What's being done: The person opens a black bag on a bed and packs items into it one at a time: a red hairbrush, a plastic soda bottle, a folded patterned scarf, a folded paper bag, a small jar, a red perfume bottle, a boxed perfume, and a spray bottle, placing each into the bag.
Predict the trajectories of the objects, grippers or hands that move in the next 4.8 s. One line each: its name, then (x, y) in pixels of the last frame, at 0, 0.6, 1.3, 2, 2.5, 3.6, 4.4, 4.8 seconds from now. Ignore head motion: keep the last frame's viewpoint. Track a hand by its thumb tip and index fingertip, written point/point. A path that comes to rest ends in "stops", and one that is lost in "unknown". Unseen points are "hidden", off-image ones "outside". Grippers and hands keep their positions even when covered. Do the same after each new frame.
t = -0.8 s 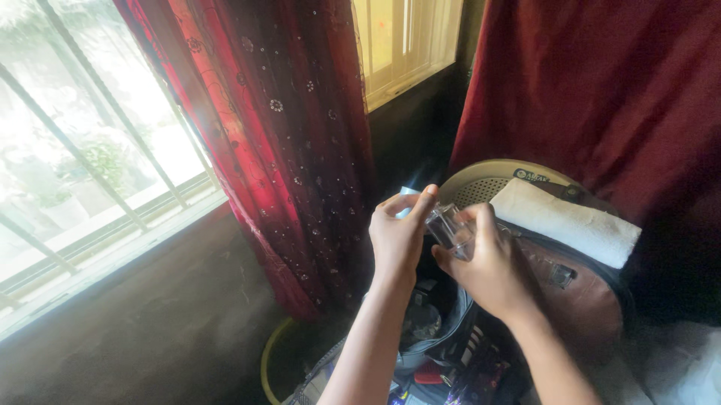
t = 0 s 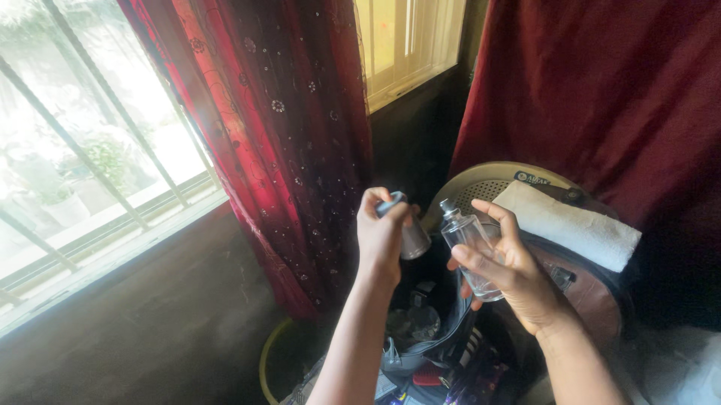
clear glass perfume bottle: (473, 255) (469, 270) (460, 242) (447, 235) (476, 204) (486, 225) (460, 235) (440, 280)
silver-blue perfume cap: (406, 228) hidden hidden hidden (405, 241) (444, 190) (440, 181) (449, 226)
left hand: (408, 199)/(393, 195) (444, 216)/(444, 217) (460, 280)/(445, 250) (449, 277)/(436, 255) (426, 228)/(403, 187) (446, 173)/(433, 163) (431, 189)/(458, 195) (465, 271)/(465, 240)
right hand: (454, 246)/(468, 199) (451, 249)/(445, 240) (464, 195)/(465, 200) (479, 202)/(472, 191) (476, 210)/(472, 197) (457, 222)/(500, 198) (495, 214)/(453, 230) (468, 227)/(501, 181)

